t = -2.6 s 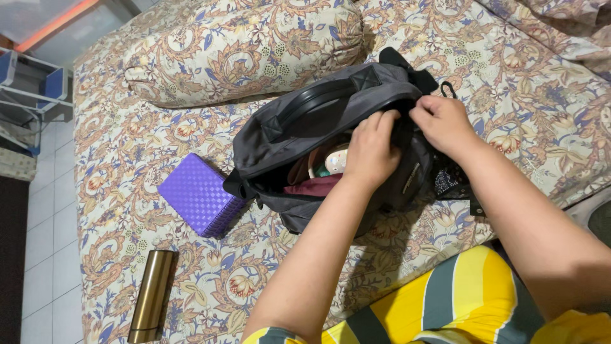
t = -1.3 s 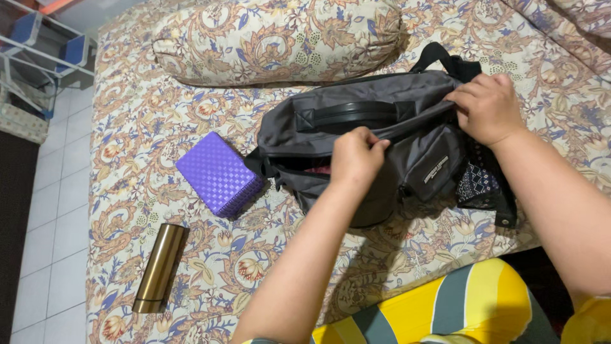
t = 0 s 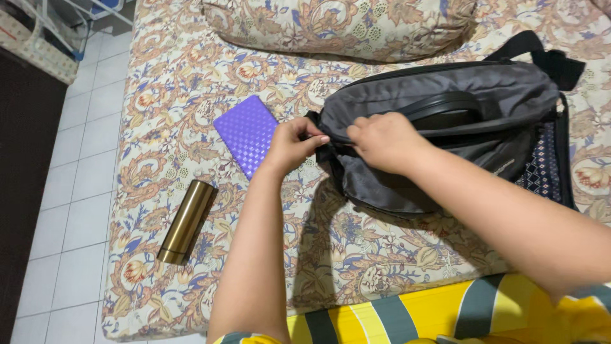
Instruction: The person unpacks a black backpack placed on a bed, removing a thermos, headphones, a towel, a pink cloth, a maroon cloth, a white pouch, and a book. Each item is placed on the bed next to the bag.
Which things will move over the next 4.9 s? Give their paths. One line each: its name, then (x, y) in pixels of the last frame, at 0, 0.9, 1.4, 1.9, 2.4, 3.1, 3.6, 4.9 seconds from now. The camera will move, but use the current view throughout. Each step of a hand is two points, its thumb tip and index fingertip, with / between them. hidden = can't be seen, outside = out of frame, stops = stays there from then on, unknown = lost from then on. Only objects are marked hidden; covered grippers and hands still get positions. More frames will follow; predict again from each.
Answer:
black and gray backpack: (439, 139) (392, 151) (349, 155) (352, 157) (365, 163) (404, 150) (412, 147) (410, 154)
gold metal thermos: (187, 222) (187, 222) (182, 204) (202, 163) (316, 107) (377, 89) (410, 44) (387, 47)
left hand: (326, 139)/(317, 139) (314, 160)/(306, 147) (168, 233)/(138, 224) (191, 196)/(178, 198) (283, 165)/(258, 148) (312, 126)/(305, 121) (360, 112)/(345, 91) (321, 111)/(331, 117)
right hand: (356, 149)/(362, 141) (306, 154)/(301, 122) (293, 151)/(293, 123) (292, 152)/(292, 125) (289, 156)/(263, 116) (357, 111)/(365, 78) (392, 35)/(392, 8) (374, 26)/(341, 47)

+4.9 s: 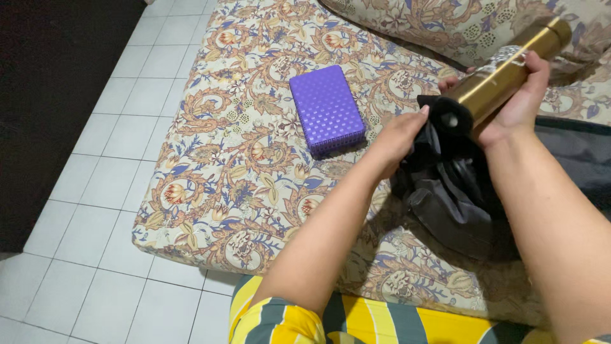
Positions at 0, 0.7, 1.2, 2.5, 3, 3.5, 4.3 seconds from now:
black and gray backpack: (506, 186) (499, 189) (508, 190) (508, 183) (516, 184) (516, 185) (530, 189)
gold metal thermos: (504, 75) (436, 107) (442, 130) (443, 122) (423, 125) (413, 136) (438, 134)
left hand: (423, 115)/(429, 124) (394, 168)/(380, 163) (386, 145)/(383, 156) (391, 147)/(384, 156) (419, 160)/(400, 118) (413, 172)/(408, 131) (459, 129)/(448, 123)
right hand: (537, 48)/(477, 59) (424, 148)/(424, 108) (431, 167)/(420, 134) (421, 156)/(424, 124) (421, 162)/(471, 138) (442, 143)/(446, 155) (464, 135)/(461, 150)

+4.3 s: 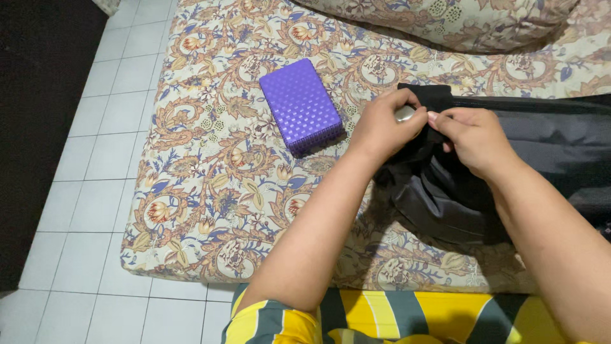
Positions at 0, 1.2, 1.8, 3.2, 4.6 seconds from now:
black and gray backpack: (501, 167) (506, 181) (499, 175) (533, 202) (537, 201)
gold metal thermos: (401, 122) (388, 145) (391, 149) (368, 137) (368, 137)
left hand: (423, 114)/(413, 108) (369, 144)/(372, 158) (372, 163)/(365, 164) (465, 163)/(432, 123) (492, 168)/(485, 130)
right hand: (432, 118)/(431, 134) (384, 171)/(377, 129) (395, 170)/(381, 134) (494, 132)/(519, 92) (496, 176)/(529, 132)

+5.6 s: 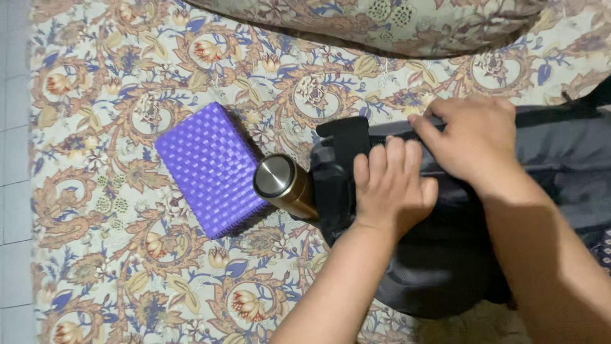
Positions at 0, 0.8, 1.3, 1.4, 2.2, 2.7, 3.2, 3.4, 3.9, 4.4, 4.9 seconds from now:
black and gray backpack: (468, 210) (508, 261) (527, 273) (523, 272) (526, 261) (523, 265) (598, 323) (572, 293) (581, 297) outside outside
gold metal thermos: (289, 189) (289, 189) (300, 205) (302, 208) (322, 238) (313, 244) (332, 270) (352, 269) (377, 286) (399, 320) (365, 261)
left hand: (426, 173)/(412, 153) (456, 232)/(434, 201) (386, 321)/(343, 197) (369, 335)/(321, 206) (334, 291)/(299, 221) (333, 301)/(299, 235) (335, 323)/(320, 259) (350, 324)/(336, 259) outside/(356, 276) outside/(375, 310) outside/(342, 221)
right hand: (417, 121)/(434, 120) (453, 181)/(462, 171) (452, 177)/(459, 159) (452, 177)/(459, 155) (500, 209)/(508, 165) (491, 249)/(481, 215) (384, 312)/(356, 237) (389, 313)/(341, 233) (385, 327)/(356, 252) outside/(362, 282) (373, 316)/(349, 238)

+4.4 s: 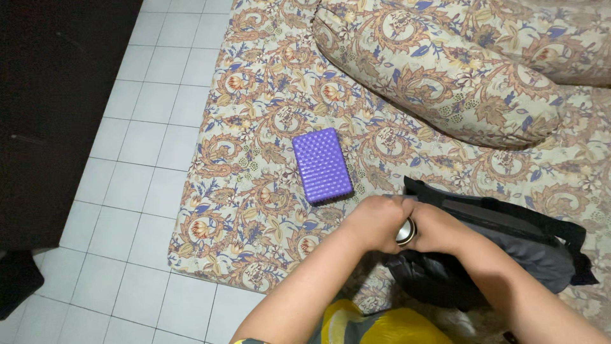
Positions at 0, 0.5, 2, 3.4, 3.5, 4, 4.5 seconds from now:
black and gray backpack: (482, 251) (479, 251) (428, 241) (443, 262) (451, 259) (457, 242) (459, 238)
gold metal thermos: (405, 232) (394, 217) (361, 176) stops
left hand: (396, 245)/(403, 212) (391, 249)/(391, 194) (382, 224)/(385, 217) (320, 202)/(309, 200) (315, 202)/(303, 198) (394, 225)/(382, 189) (392, 212)/(390, 200)
right hand: (400, 246)/(395, 216) (391, 238)/(390, 204) (360, 173)/(379, 163) (439, 226)/(444, 224) (440, 217)/(446, 216) (445, 191)/(449, 186) (416, 196)/(429, 185)

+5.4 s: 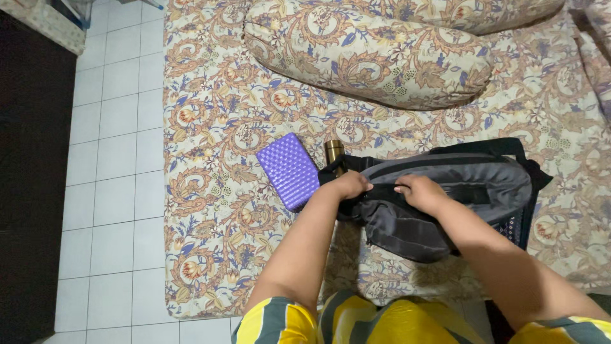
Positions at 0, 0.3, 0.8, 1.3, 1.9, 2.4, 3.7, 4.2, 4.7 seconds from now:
left hand: (376, 186)/(371, 188) (374, 178)/(367, 183) (371, 181)/(369, 188) (371, 182)/(367, 183) (365, 192)/(363, 182) (392, 211)/(397, 206) (397, 192)/(390, 147) (385, 169)/(374, 171) (390, 156)/(375, 147)
right hand: (395, 189)/(396, 183) (384, 196)/(380, 185) (359, 206)/(356, 200) (381, 200)/(382, 198) (410, 209)/(411, 204) (434, 224)/(431, 219) (490, 190)/(486, 151) (497, 147)/(493, 150) (447, 200)/(447, 192)

